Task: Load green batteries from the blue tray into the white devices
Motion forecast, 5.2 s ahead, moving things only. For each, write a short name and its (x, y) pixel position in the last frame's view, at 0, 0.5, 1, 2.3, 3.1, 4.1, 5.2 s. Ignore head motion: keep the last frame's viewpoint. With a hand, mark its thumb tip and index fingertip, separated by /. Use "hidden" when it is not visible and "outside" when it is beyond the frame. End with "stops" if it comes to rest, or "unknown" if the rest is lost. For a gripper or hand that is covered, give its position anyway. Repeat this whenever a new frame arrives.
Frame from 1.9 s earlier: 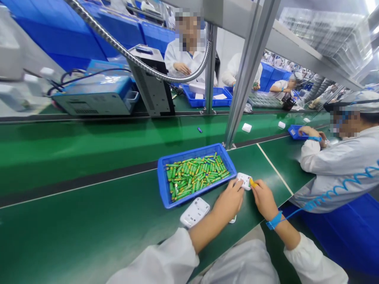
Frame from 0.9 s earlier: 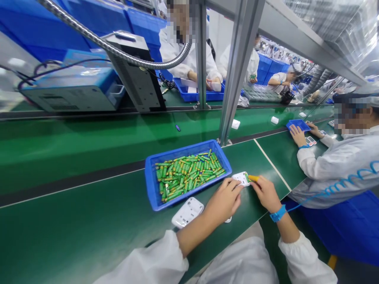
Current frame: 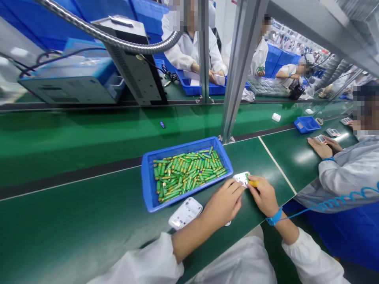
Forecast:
white plastic device: (242, 180) (243, 182) (240, 187) (282, 165) hidden hidden hidden
white plastic device: (227, 222) (227, 222) (240, 211) (270, 170) (270, 170) hidden hidden
white plastic device: (185, 214) (185, 214) (185, 214) (185, 214) hidden (193, 215) (236, 189)
white plastic device: (241, 120) (241, 120) (241, 120) hidden (232, 171) (218, 251) (228, 211)
white plastic device: (276, 117) (276, 117) (276, 117) (276, 117) (253, 119) (253, 176) hidden
left hand: (239, 197)/(248, 190) (231, 207)/(241, 196) (231, 217)/(242, 197) unknown
right hand: (249, 185)/(244, 184) (248, 189)/(243, 176) (246, 201)/(242, 189) (239, 138)/(245, 129) (247, 121)/(255, 119) (248, 179)/(247, 164) (218, 164)/(217, 168)

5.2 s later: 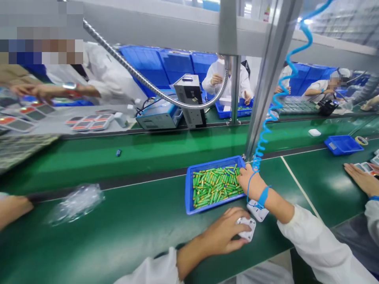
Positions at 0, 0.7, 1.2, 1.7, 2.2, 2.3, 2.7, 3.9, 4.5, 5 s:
white plastic device: (246, 228) (237, 224) stops
left hand: (246, 242)/(251, 233) (231, 235)/(243, 221) (232, 233)/(243, 219) (234, 231)/(245, 218) (234, 232)/(245, 217) (235, 232)/(244, 218) (236, 232)/(245, 218) (235, 232)/(242, 214) stops
right hand: (241, 180)/(240, 184) (253, 214)/(253, 214) (250, 218)/(251, 219) (248, 226)/(242, 214) (241, 210)/(235, 203) (229, 193)/(225, 193) (220, 191)/(218, 193) (245, 228)/(240, 223) (248, 220)/(242, 216) (234, 183)/(228, 183)

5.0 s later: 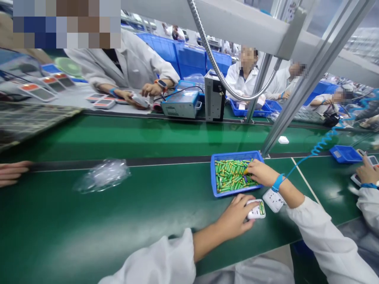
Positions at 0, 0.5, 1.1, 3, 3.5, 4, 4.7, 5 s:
green battery: hidden hidden hidden (288, 202) (280, 202) stops
left hand: (251, 220)/(260, 203) (255, 226)/(260, 205) (253, 226)/(260, 205) unknown
right hand: (250, 176)/(244, 175) (244, 173)/(244, 175) (246, 161)/(245, 161) (285, 202)/(284, 198) (281, 201)/(280, 202) (281, 209)/(276, 209) (286, 206)/(284, 200) (284, 206)/(283, 202)

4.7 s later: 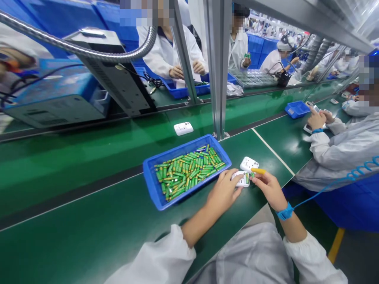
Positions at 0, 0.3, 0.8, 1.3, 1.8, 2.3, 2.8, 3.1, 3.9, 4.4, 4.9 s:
white plastic device: (242, 179) (242, 179) (240, 180) (240, 180) (241, 180) (243, 179) (244, 181) (247, 182) (278, 153) (274, 151) (270, 149)
white plastic device: hidden hidden hidden hidden hidden hidden (235, 192) (234, 193) (271, 150) (266, 153) (261, 155)
white plastic device: (249, 165) (249, 165) (249, 165) (249, 165) (249, 165) (249, 165) (251, 168) (254, 169) hidden hidden (241, 172)
white plastic device: (184, 129) (184, 129) (184, 129) (184, 129) (184, 129) (184, 129) (184, 129) (184, 129) (184, 129) (184, 129) (192, 171)
green battery: (248, 178) (248, 178) (248, 178) (248, 179) (247, 180) (249, 180) (248, 187) (251, 188) hidden hidden hidden
green battery: (252, 176) (248, 179) (245, 180) (245, 179) (245, 180) (247, 180) (246, 185) (249, 185) hidden hidden hidden
left hand: (239, 187)/(243, 177) (239, 187)/(244, 177) (239, 187)/(244, 178) (239, 188)/(244, 178) (238, 189)/(243, 178) (235, 190)/(244, 176) (236, 204)/(241, 184) (226, 210)/(236, 188) (271, 158)/(273, 150) (140, 170)/(135, 160) unknown
right hand: (252, 179)/(251, 174) (250, 180)/(250, 176) (243, 183)/(245, 184) (247, 186)/(243, 182) (259, 180)/(253, 174) (258, 176)/(257, 162) (252, 175)/(244, 164) (254, 174)/(248, 164) unknown

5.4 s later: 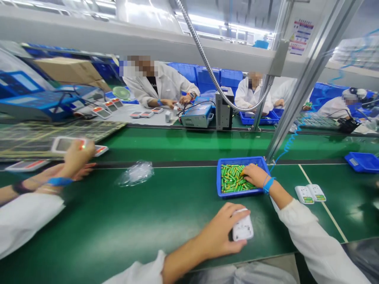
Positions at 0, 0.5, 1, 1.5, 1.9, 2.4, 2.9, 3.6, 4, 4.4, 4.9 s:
white plastic device: (242, 226) (256, 222) (258, 221) (257, 221) (258, 221) (257, 222) (257, 220) (257, 220) (257, 220) (260, 220) (257, 222)
green battery: hidden (268, 197) (266, 221) (265, 223) (267, 223) (267, 223) (266, 223) (265, 221) (265, 219) (266, 225) (264, 225)
left hand: (238, 244)/(248, 213) (252, 234)/(257, 213) (257, 238)/(254, 216) (257, 237)/(254, 217) (257, 237)/(254, 217) (259, 240)/(255, 217) (257, 238)/(258, 215) (256, 235)/(256, 214) (255, 234)/(257, 214) (253, 230)/(266, 218) (257, 233)/(264, 220)
right hand: (238, 174)/(238, 166) (267, 194)/(264, 189) (267, 216)/(266, 214) (266, 224)/(261, 218) (264, 207)/(261, 210) (243, 184)/(238, 183) (270, 226)/(267, 218) (266, 234)/(258, 223) (268, 234)/(259, 221) (261, 192)/(255, 188) (243, 183)/(244, 184)

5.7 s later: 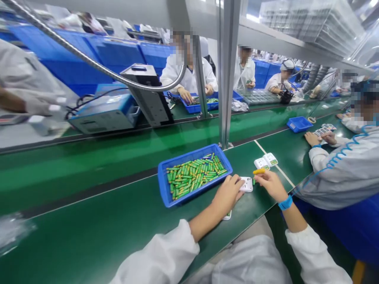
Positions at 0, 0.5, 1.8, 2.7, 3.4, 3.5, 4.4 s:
left hand: (242, 191)/(246, 184) (244, 195)/(246, 187) (249, 193)/(248, 186) unknown
right hand: (254, 177)/(253, 174) (252, 182)/(250, 183) (211, 169)/(206, 172) (209, 172)/(206, 171) (255, 184)/(255, 182) (255, 185)/(253, 183) (252, 195)/(250, 182)

